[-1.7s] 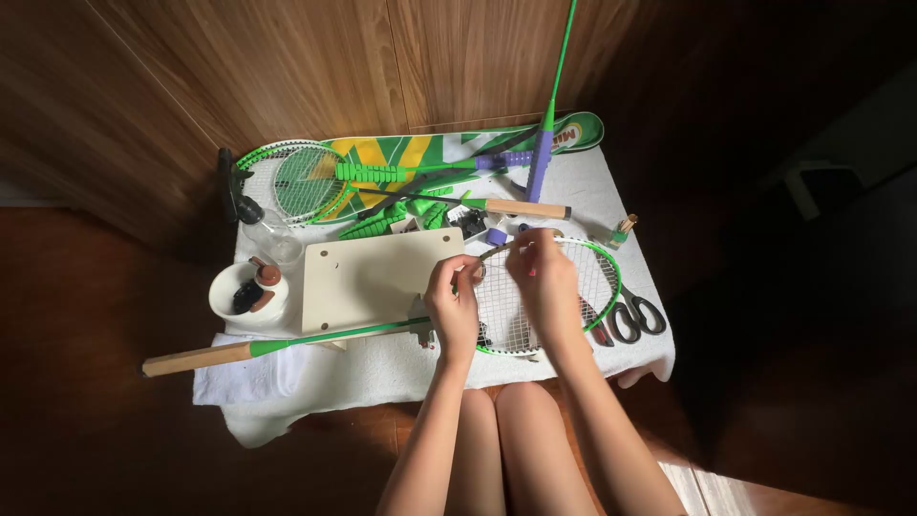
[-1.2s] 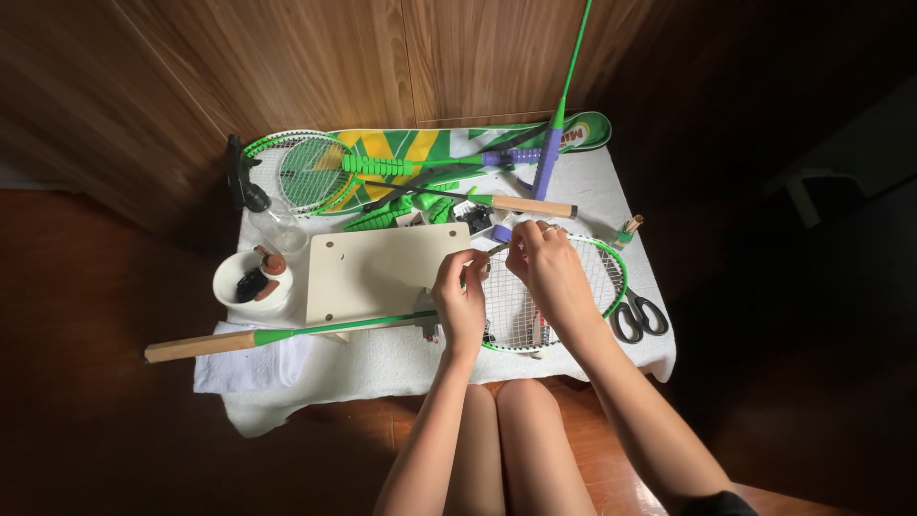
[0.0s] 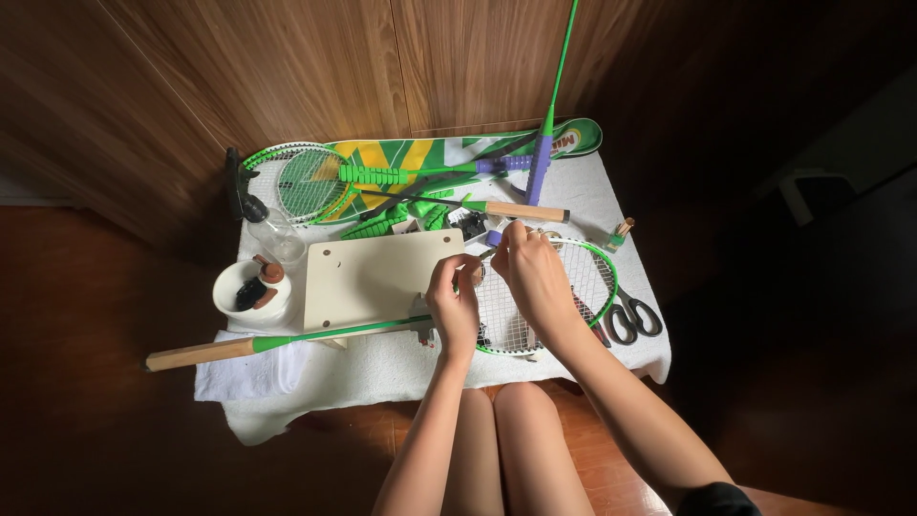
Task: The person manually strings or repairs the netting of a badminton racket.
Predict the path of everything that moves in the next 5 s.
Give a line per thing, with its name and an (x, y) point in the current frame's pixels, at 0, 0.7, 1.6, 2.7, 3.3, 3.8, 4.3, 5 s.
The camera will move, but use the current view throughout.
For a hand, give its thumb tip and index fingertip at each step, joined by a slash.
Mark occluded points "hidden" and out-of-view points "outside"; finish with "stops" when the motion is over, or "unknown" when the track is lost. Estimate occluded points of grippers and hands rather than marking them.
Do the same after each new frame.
left hand: (467, 264)/(471, 260) (465, 264)/(468, 260) (474, 259)/(475, 246) (491, 247)/(491, 239) (489, 245)/(491, 238) (474, 265)/(477, 258) (463, 267)/(465, 256) (398, 327)/(402, 295)
right hand: (500, 256)/(513, 250) (510, 258)/(514, 248) (519, 253)/(525, 241) (511, 244)/(515, 234) (512, 234)/(511, 225) (548, 215)/(544, 220) (500, 202)/(504, 203) (426, 381)/(441, 344)

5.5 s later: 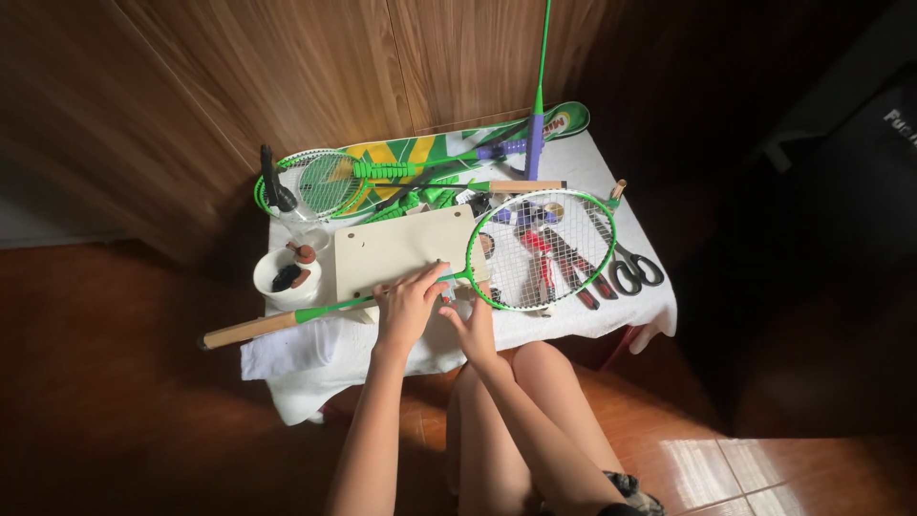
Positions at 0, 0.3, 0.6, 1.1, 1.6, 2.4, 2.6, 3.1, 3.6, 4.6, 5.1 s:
right hand: (439, 306)/(467, 276) (448, 303)/(469, 280) (453, 300)/(476, 280) (453, 297)/(475, 279) (440, 312)/(478, 277) (464, 298)/(477, 280) (464, 299)/(478, 280) (464, 299)/(475, 285) (512, 308)/(498, 295) (441, 303)/(475, 254) (448, 301)/(458, 267)

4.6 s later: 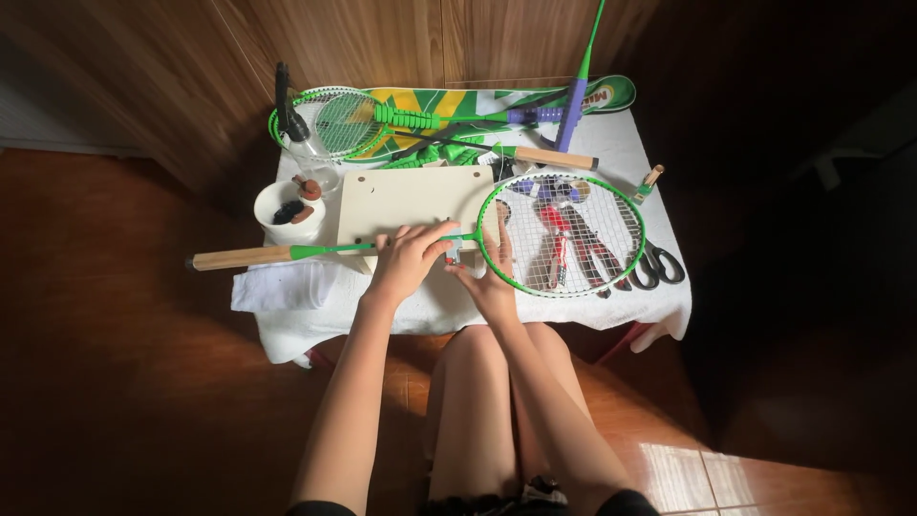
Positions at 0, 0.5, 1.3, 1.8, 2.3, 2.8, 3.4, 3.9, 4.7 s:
green and white badminton racket with wooden handle: (552, 236) (552, 232) (550, 235) (552, 236) (551, 238) (560, 208) (631, 266) (664, 287) (532, 247)
left hand: (450, 247)/(456, 226) (447, 247)/(455, 226) (447, 267)/(451, 228) (401, 255)/(429, 215) (404, 256)/(421, 242) (401, 247)/(418, 233) (523, 426)/(526, 401) (541, 401)/(555, 408) (500, 417)/(497, 422)
right hand: (447, 269)/(486, 220) (453, 269)/(466, 234) (464, 267)/(464, 250) (432, 293)/(438, 273) (444, 289)/(453, 258) (430, 307)/(443, 265) (634, 358)/(601, 338) (586, 334)/(559, 308) (677, 331)/(672, 335)

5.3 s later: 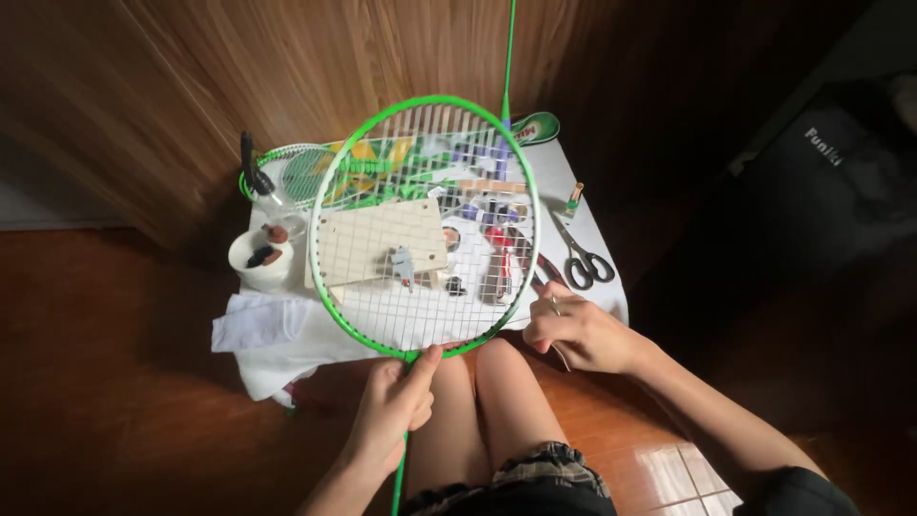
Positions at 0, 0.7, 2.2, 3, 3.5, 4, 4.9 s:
green and white badminton racket with wooden handle: (424, 234) (414, 222) (426, 236) (473, 251) (470, 204) (521, 241) (500, 236)
thin white racket string: (559, 351) (528, 319) hidden (530, 339) (515, 322) (521, 332) (532, 351)
left hand: (435, 356)/(435, 380) (423, 350)/(405, 390) (396, 337)/(442, 337) (468, 353)/(459, 324) (452, 326)/(466, 295) (496, 340)/(489, 311) (504, 349)/(511, 329)
right hand: (553, 332)/(541, 340) (579, 293)/(565, 296) (615, 333)/(609, 337) (561, 340)/(550, 343) (556, 358)/(584, 295) (563, 296)/(553, 295) (593, 323)/(587, 323)

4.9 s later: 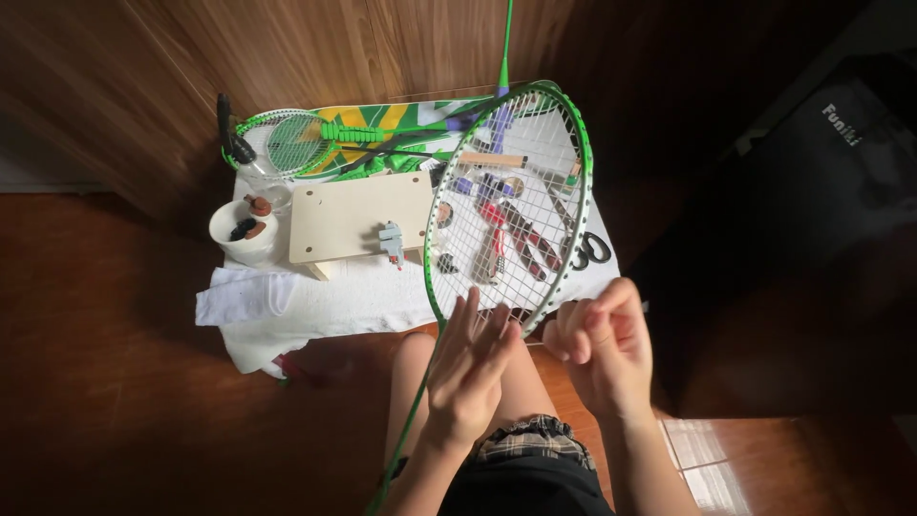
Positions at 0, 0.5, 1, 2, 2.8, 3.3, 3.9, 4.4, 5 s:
green and white badminton racket with wooden handle: (506, 218) (515, 229) (505, 229) (507, 232) (510, 214) (514, 199) (500, 185) (501, 193) (485, 201)
thin white racket string: (536, 343) (571, 332) (541, 325) (551, 334) (557, 347) (543, 357) (542, 355) (536, 361) (548, 321)
left hand: (506, 338)/(515, 319) (506, 347)/(513, 339) (502, 348)/(511, 336) (507, 355)/(513, 341) (502, 349)/(509, 332) (508, 345)/(515, 335) (516, 342)/(519, 332) (504, 338)/(514, 325) (503, 340)/(514, 322)
right hand: (603, 316)/(596, 314) (585, 337)/(590, 331) (548, 333)/(558, 331) (537, 338)/(544, 329) (545, 344)/(529, 315) (553, 347)/(548, 335) (556, 332)/(551, 327) (552, 339)/(547, 334) (538, 330)/(564, 304)

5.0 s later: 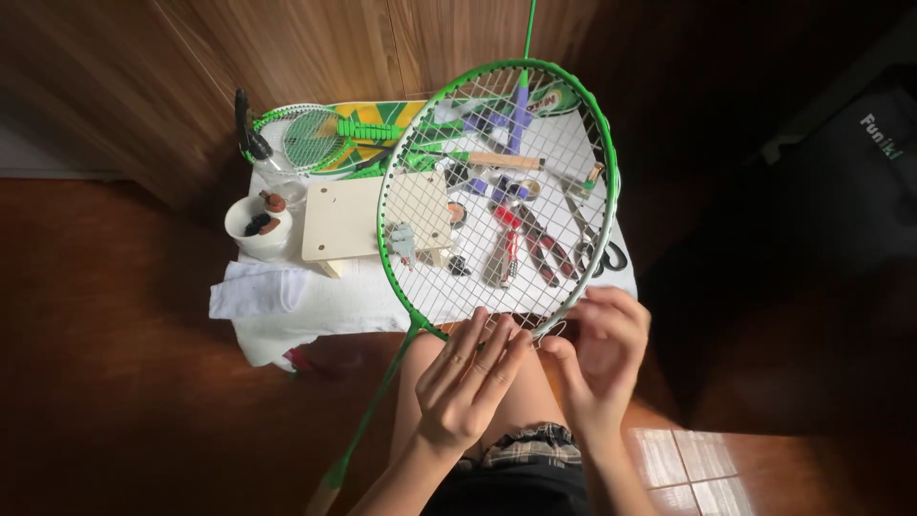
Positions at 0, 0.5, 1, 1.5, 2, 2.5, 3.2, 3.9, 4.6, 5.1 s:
green and white badminton racket with wooden handle: (494, 205) (476, 212) (492, 225) (546, 262) (573, 262) (549, 242) (543, 235) (535, 236) (526, 239) (520, 238)
thin white racket string: (556, 330) (560, 331) (561, 341) (584, 344) (563, 352) (565, 343) (561, 344) (563, 352) (554, 345) (546, 338)
left hand: (510, 348)/(522, 330) (488, 336)/(502, 326) (504, 352)/(518, 336) (505, 366)/(517, 349) (518, 360)/(518, 327) (521, 349)/(523, 321) (528, 345)/(526, 322) (545, 357)/(535, 332) (521, 352)/(527, 326) (516, 350)/(523, 326)
right hand: (546, 338)/(573, 313) (589, 337)/(599, 342) (606, 322)/(615, 331) (658, 311)/(686, 317) (628, 319)/(633, 317) (613, 338)/(605, 332) (571, 353)/(581, 348) (565, 349)/(579, 341) (563, 342)/(566, 344) (552, 331)/(554, 331)

